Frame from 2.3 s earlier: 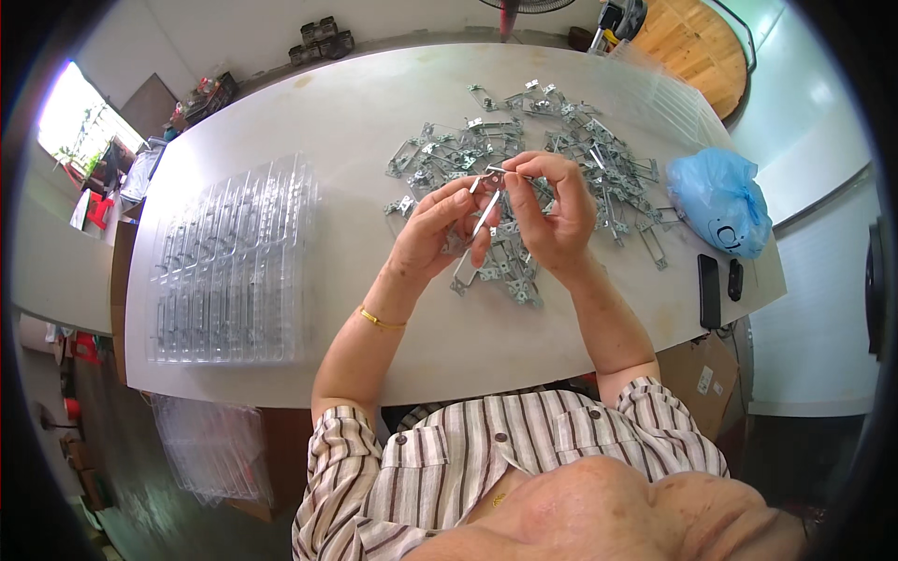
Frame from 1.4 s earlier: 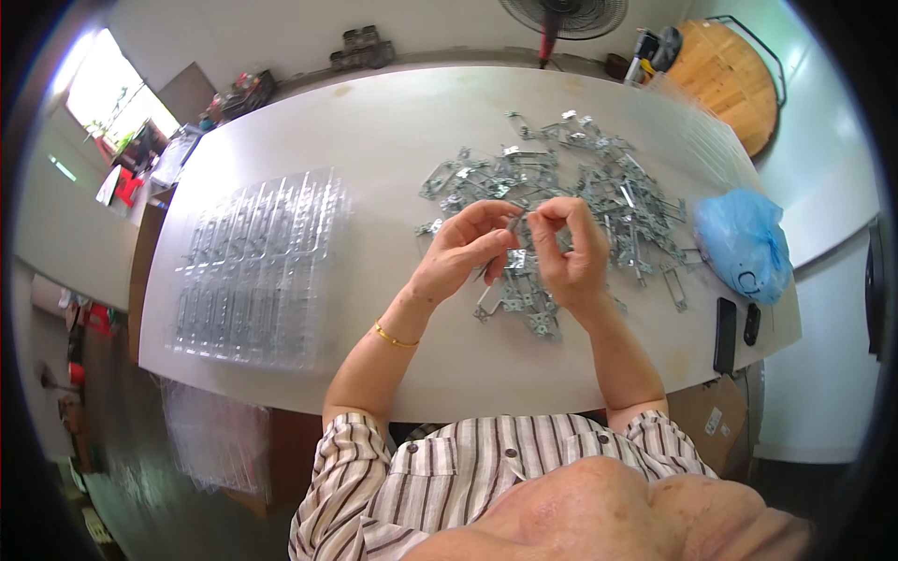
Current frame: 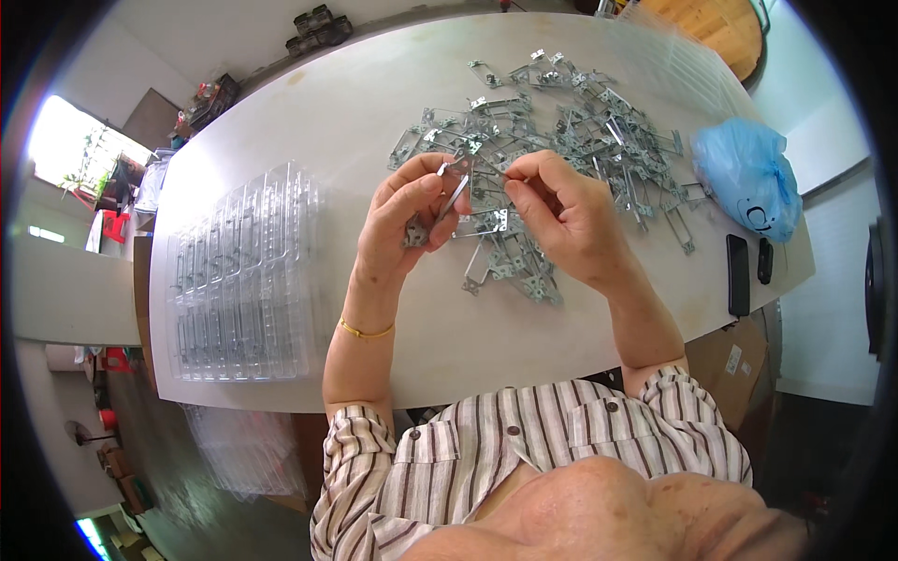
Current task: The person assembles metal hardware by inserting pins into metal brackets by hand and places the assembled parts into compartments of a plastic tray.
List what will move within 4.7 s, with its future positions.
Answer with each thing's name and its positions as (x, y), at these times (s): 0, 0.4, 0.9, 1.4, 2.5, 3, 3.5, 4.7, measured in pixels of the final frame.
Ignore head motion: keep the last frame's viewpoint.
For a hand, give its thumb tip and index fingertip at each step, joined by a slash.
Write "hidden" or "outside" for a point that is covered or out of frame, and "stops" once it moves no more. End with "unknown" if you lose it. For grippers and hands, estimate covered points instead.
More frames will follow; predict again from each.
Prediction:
metal bracket: (443, 201) (450, 203) (476, 203) (490, 220) (464, 219) (459, 202) (431, 163) (457, 199)
thin metal pin: (494, 170) (494, 172) (497, 186) hidden (483, 182) (493, 171) (479, 173) (510, 155)
left hand: (427, 173)/(457, 163) (448, 185)/(464, 169) (460, 199)/(474, 177) (478, 223)/(480, 205) (468, 199)/(471, 188) (463, 204)/(480, 166) (419, 184)/(416, 121) (452, 169)/(472, 197)
right hand: (515, 190)/(518, 179) (516, 188)/(520, 182) (506, 193)/(506, 177) (508, 187)/(506, 201) (498, 188)/(513, 198) (513, 171)/(520, 195) (496, 173)/(485, 182) (528, 165)/(535, 162)

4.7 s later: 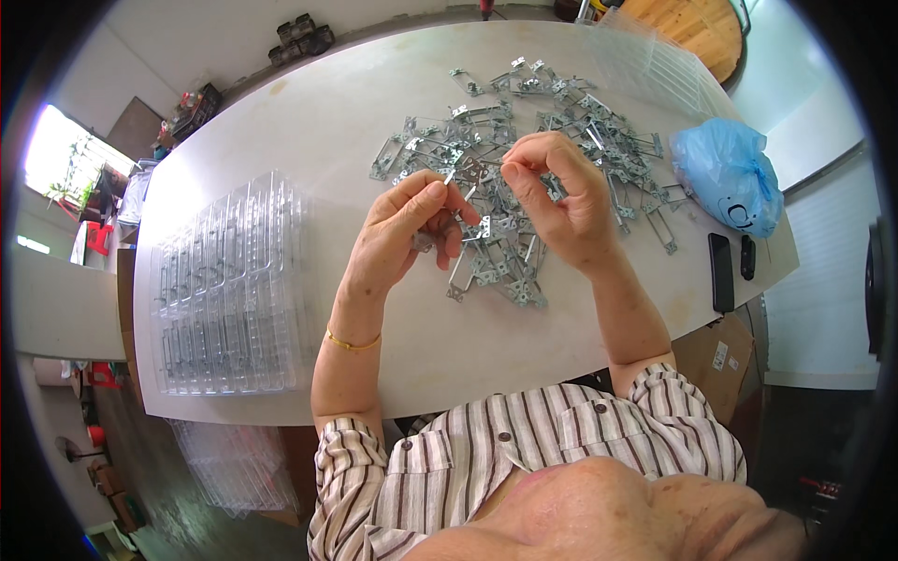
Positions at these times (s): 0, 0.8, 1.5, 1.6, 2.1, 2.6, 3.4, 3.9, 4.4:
metal bracket: (441, 208) (469, 218) (473, 200) (476, 201) (437, 214) (459, 187) (483, 194) (485, 219) (428, 201)
thin metal pin: (492, 163) (485, 174) (479, 183) (481, 185) (485, 164) (483, 173) hidden hidden (506, 156)
left hand: (435, 178)/(455, 206) (458, 195)/(468, 212) (477, 215)/(468, 211) (478, 221)/(470, 213) (433, 180)/(448, 207) (441, 189)/(450, 207) (478, 219)/(474, 212) (496, 241)/(486, 223) (431, 176)/(448, 194)
right hand: (510, 172)/(517, 170) (498, 177)/(499, 166) (494, 185)/(489, 185) (494, 183)/(493, 180) (504, 169)/(493, 160) (495, 184)/(488, 174) (513, 187)/(490, 175) (508, 187)/(506, 186) (529, 152)/(533, 140)

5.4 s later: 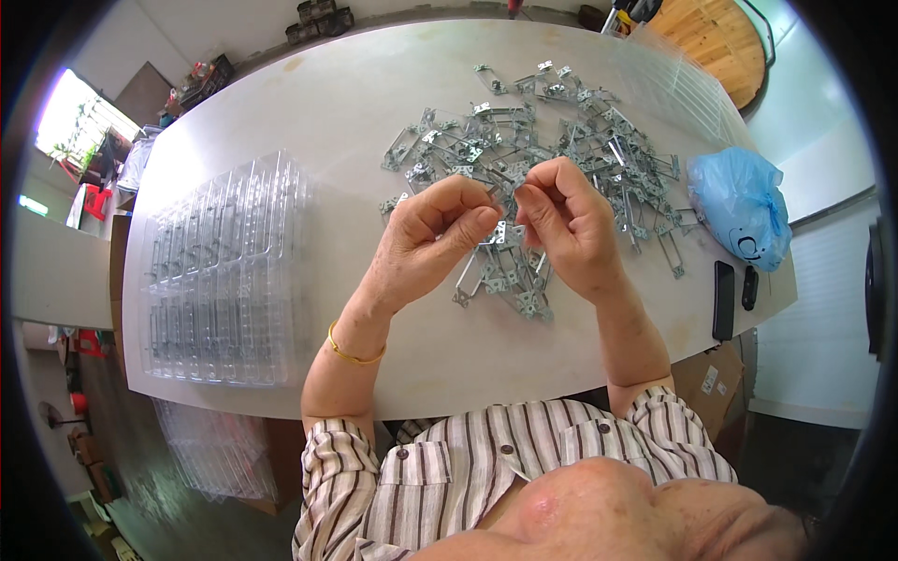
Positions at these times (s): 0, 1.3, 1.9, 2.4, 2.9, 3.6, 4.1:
metal bracket: (500, 199) (472, 175) (473, 195) (474, 196) (501, 199) (462, 192) (486, 180)
thin metal pin: (509, 182) hidden hidden (527, 166) hidden hidden (514, 180)
left hand: (489, 212)/(492, 216) (471, 190)/(470, 140) (456, 167)/(479, 194) (460, 175)/(480, 188) (495, 213)/(494, 214) (463, 173)/(476, 203) (473, 184)/(478, 208)
right hand: (521, 191)/(529, 199) (535, 168)/(528, 171) (539, 171)/(542, 169) (540, 179)/(545, 178) (534, 184)/(520, 170) (528, 182)/(528, 192) (522, 190)/(525, 194)

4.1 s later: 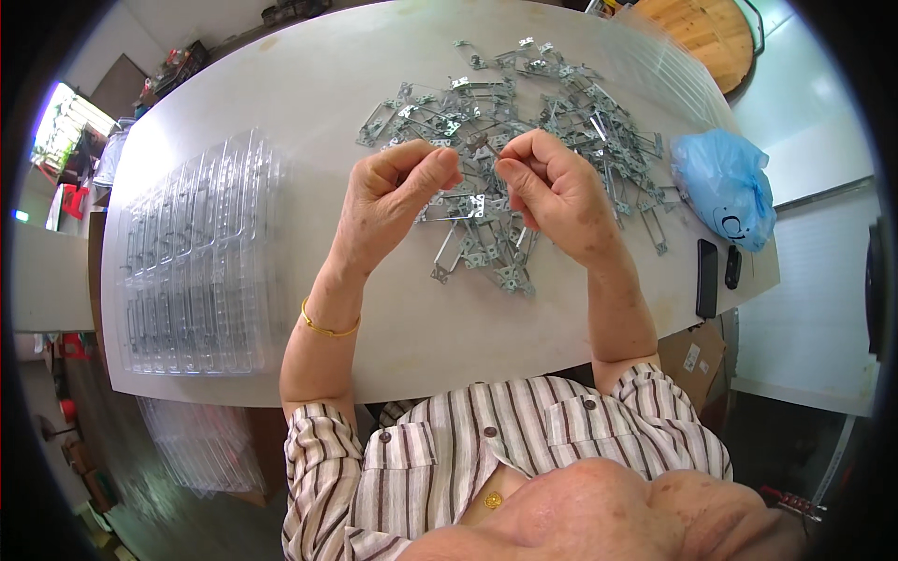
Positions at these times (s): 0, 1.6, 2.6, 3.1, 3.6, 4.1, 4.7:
metal bracket: (463, 151) (466, 163) (513, 147) (511, 149) (521, 158) (316, 143) (214, 193)
thin metal pin: (492, 151) (483, 159) (552, 113) (564, 107) (575, 103) (531, 130) (504, 156)
left hand: (450, 155)/(455, 181) (450, 155)/(454, 187) (486, 157)/(473, 156) (474, 165)/(472, 158) (480, 183)/(490, 176) (283, 187)/(291, 178) (205, 214)/(211, 210)
right hand: (501, 162)/(504, 166) (497, 167)/(496, 174) (549, 128)/(538, 121) (561, 124)/(552, 118) (573, 118)/(561, 114) (531, 148)/(524, 142) (503, 175)/(501, 172)

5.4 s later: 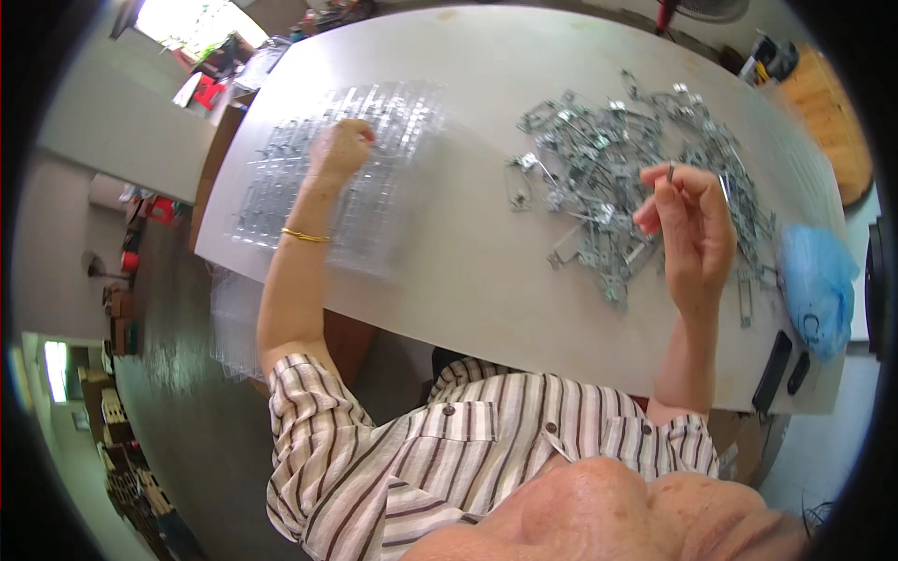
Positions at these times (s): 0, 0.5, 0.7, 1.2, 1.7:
thin metal pin: (669, 173) (758, 180) (754, 177) (744, 178) (734, 178)
left hand: (368, 144)/(373, 142) (470, 178)/(467, 176) (548, 286)/(544, 289) (549, 207)/(539, 201) (571, 203)/(549, 192)
right hand: (661, 190)/(660, 186) (743, 197)/(742, 183) (739, 194)/(741, 182) (728, 195)/(732, 183) (722, 194)/(722, 187)

